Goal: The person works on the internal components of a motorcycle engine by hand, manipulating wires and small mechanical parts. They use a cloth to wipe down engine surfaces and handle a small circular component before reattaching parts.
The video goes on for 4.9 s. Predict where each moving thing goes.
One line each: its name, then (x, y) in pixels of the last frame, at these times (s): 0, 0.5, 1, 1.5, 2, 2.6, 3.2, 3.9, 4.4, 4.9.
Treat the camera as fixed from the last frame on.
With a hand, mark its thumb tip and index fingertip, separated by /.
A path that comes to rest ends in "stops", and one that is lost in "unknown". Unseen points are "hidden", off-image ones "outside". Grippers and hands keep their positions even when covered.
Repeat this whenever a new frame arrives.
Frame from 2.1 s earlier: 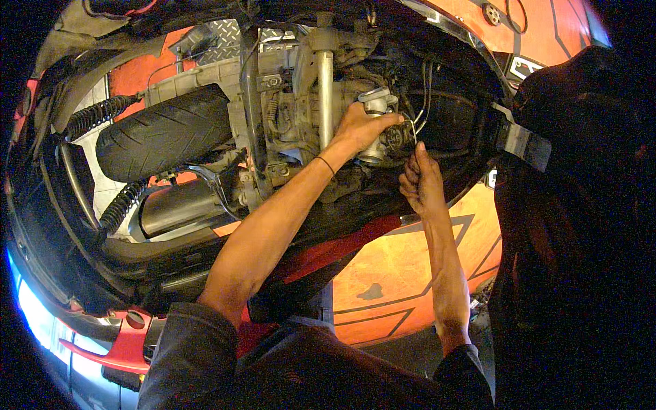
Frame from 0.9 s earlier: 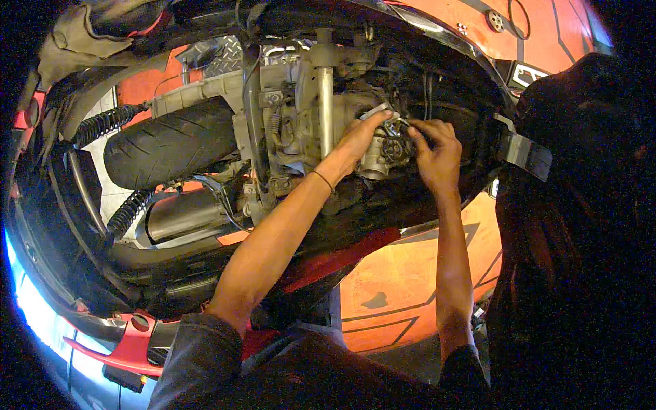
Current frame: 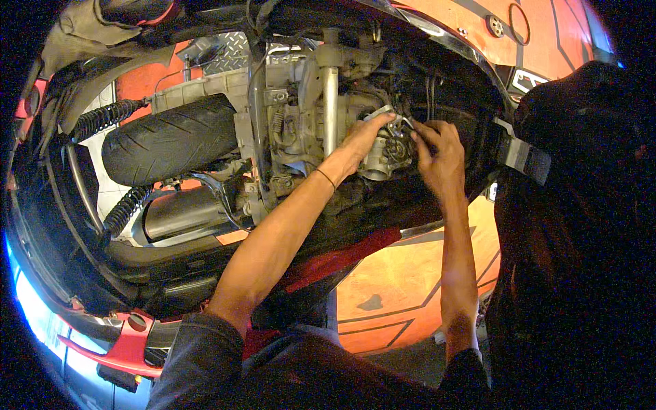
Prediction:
silver throttle body with intake manifold: (383, 146) (386, 149) (384, 146) (387, 143) (395, 140) (383, 140) (380, 60) (394, 41) (393, 55) (418, 68)
small L-shaped metal wrench: (408, 123) (411, 137) (407, 138) (415, 144) (423, 142) (472, 198) (429, 161) hidden hidden hidden
left hand: (391, 115)/(395, 123) (395, 116)/(395, 129) (389, 121)/(376, 134) (394, 121)/(382, 129) (398, 120)/(390, 123) (381, 113)/(374, 133) (397, 23)/(404, 38) outside/(406, 18) (415, 21)/(379, 35) (404, 31)/(411, 63)
right hand: (420, 139)/(419, 126) (418, 151)/(422, 153) (413, 151)/(404, 177) (417, 156)/(413, 183) (422, 155)/(416, 179) (465, 215)/(443, 220) (431, 167)/(428, 167) (454, 124)/(451, 122) (440, 184)/(433, 187) (492, 207)/(477, 213)

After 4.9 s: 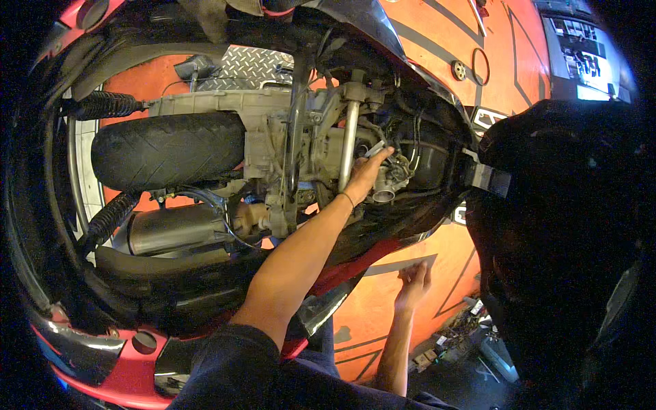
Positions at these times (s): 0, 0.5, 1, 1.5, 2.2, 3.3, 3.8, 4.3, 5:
silver throttle body with intake manifold: (387, 172) (388, 177) (382, 180) (371, 158) (354, 148) (351, 150) stops
left hand: (386, 149)/(382, 165) (382, 145)/(396, 155) (366, 152)/(389, 162) (359, 179)/(362, 190) (328, 138)/(331, 154) (325, 142)/(332, 145) (351, 162)/(325, 144) (336, 170)/(332, 131) (320, 161)/(327, 140)
right hand: (424, 261)/(413, 265) (425, 156)/(408, 151) (395, 155)/(380, 152) (381, 144)/(388, 135) (361, 133)/(374, 132) (359, 164)/(363, 139) (358, 164)/(359, 142) (362, 163)/(361, 141) (362, 161)/(360, 140)

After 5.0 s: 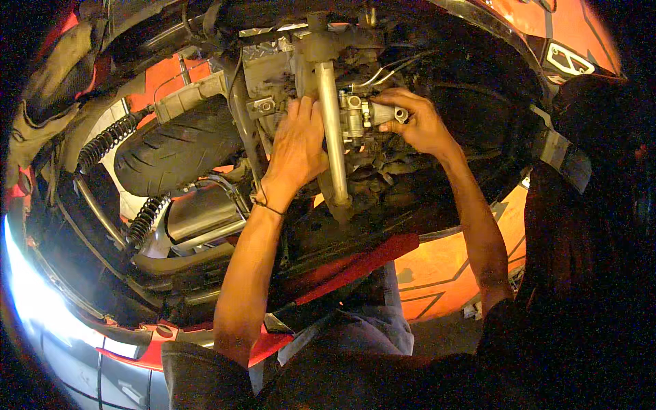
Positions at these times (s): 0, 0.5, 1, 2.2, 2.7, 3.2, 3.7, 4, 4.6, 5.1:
silver throttle body with intake manifold: (363, 115) (359, 112) (358, 110) (360, 109) (365, 104) (371, 105) (374, 103) (370, 105) (370, 106) (375, 107)
left hand: (320, 138)/(323, 111) (334, 140)/(327, 106) (326, 137)/(328, 109) (335, 135)/(329, 107) (345, 139)/(331, 99) (343, 137)/(333, 100) (338, 131)/(332, 102) (341, 133)/(330, 101) (335, 121)/(328, 111) (334, 122)/(332, 117)
right hand: (383, 127)/(377, 98) (380, 127)/(375, 99) (384, 123)/(380, 97) (385, 117)/(370, 89) (387, 117)/(373, 86) (396, 122)/(372, 85) (401, 123)/(375, 84) (394, 120)/(376, 86) (393, 112)/(381, 87) (393, 104)/(384, 87)

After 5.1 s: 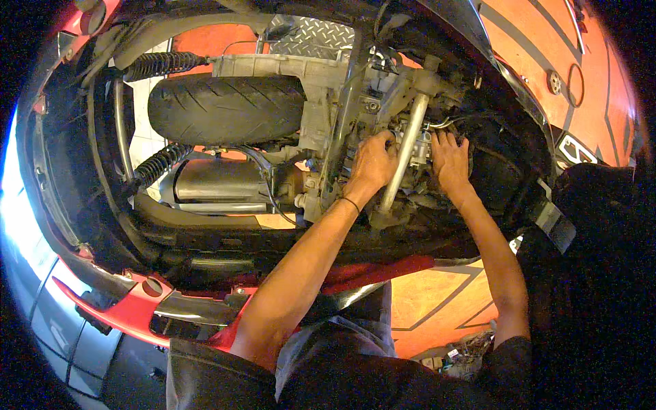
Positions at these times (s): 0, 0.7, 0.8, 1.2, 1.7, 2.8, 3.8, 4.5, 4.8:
silver throttle body with intake manifold: (422, 149) (425, 144) (426, 144) (421, 145) (416, 141) stops
left hand: (393, 148)/(391, 143) (391, 142)/(389, 138) (390, 144)/(390, 141) (384, 143)/(384, 139) (382, 143)/(380, 137) (381, 143)/(379, 138) (384, 149)/(389, 118) (388, 151)/(388, 130) (387, 150)/(386, 129)
right hand: (438, 151)/(435, 135) (440, 167)/(436, 130) (444, 166)/(444, 129) (433, 170)/(453, 161) (423, 162)/(444, 153) (423, 162)/(440, 144) (421, 163)/(436, 143) (425, 164)/(438, 146) (423, 162)/(438, 148)

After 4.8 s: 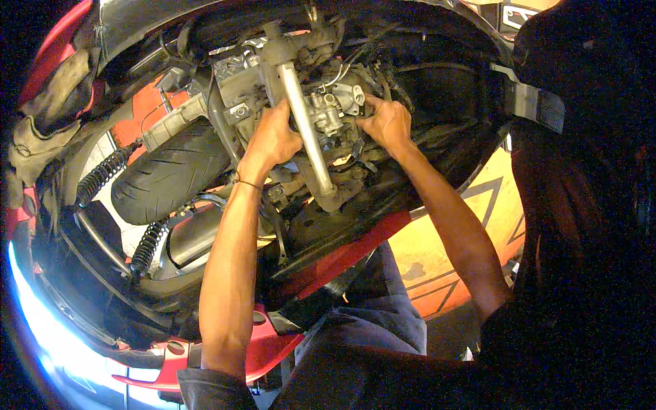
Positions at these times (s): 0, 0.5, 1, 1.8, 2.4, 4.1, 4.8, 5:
left hand: (305, 130)/(295, 112) (307, 131)/(298, 107) (309, 133)/(303, 102) (308, 132)/(306, 108) (309, 134)/(308, 109) (309, 131)/(308, 101) stops
right hand: (356, 118)/(364, 97) (358, 118)/(366, 94) (357, 120)/(368, 95) (357, 109)/(354, 91) (354, 120)/(352, 91) (359, 97)/(354, 85) (360, 105)/(357, 85) (359, 100)/(356, 86)

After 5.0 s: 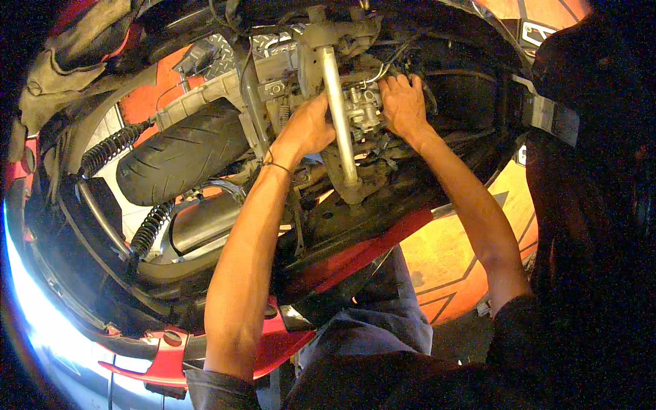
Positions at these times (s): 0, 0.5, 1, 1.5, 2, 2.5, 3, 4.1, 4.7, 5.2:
silver throttle body with intake manifold: (369, 108) (367, 106) (367, 100) (385, 109) stops
left hand: (338, 122)/(340, 95) (339, 125)/(340, 99) (337, 120)/(331, 83) (328, 108)/(332, 93) (292, 50)/(290, 45) (297, 76)/(299, 70) (341, 96)/(336, 87) (299, 73)/(296, 62) (303, 74)/(303, 68) (308, 78)/(303, 54)
right hand: (386, 100)/(384, 86) (386, 102)/(380, 79) (386, 105)/(383, 81) (444, 225)/(449, 220) (366, 231)/(369, 228) (374, 206)/(376, 204) (362, 217)/(364, 214) (442, 120)/(444, 117) (449, 113)/(450, 111) (457, 101)/(459, 103)

